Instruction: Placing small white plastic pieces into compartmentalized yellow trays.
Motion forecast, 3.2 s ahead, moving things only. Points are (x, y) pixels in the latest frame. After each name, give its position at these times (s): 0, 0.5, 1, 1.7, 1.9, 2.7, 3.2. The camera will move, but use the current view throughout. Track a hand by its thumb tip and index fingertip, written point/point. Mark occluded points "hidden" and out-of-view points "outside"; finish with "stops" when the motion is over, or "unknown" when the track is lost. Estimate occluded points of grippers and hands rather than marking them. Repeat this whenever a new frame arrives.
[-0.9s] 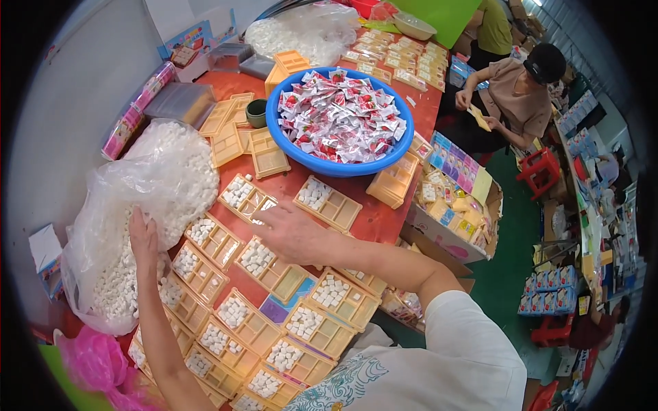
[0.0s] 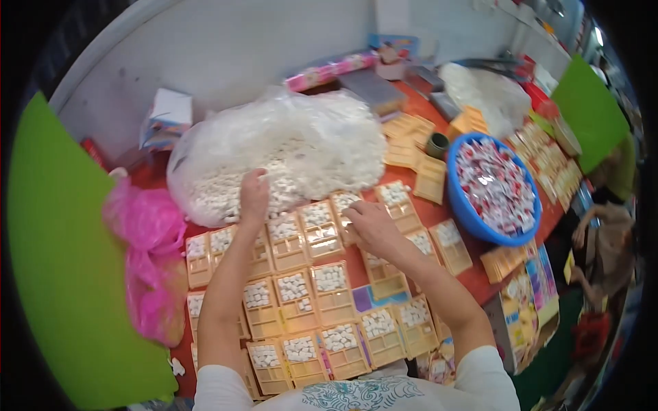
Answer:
empty yellow compartment tray: (402, 154) (402, 154) (402, 154) (402, 154) (402, 154) (405, 147) (371, 185)
left hand: (266, 182)/(265, 172) (294, 179)/(286, 150) (335, 200)/(342, 188) (313, 192)/(319, 179) (315, 198)/(321, 184) (309, 210)/(313, 197) (323, 211)/(320, 189)
right hand: (354, 227)/(346, 215) (329, 179)/(324, 160) (403, 167)/(402, 161) (397, 158)/(397, 150) (397, 161)/(396, 155) (409, 177)/(415, 157) (381, 183)/(384, 140)

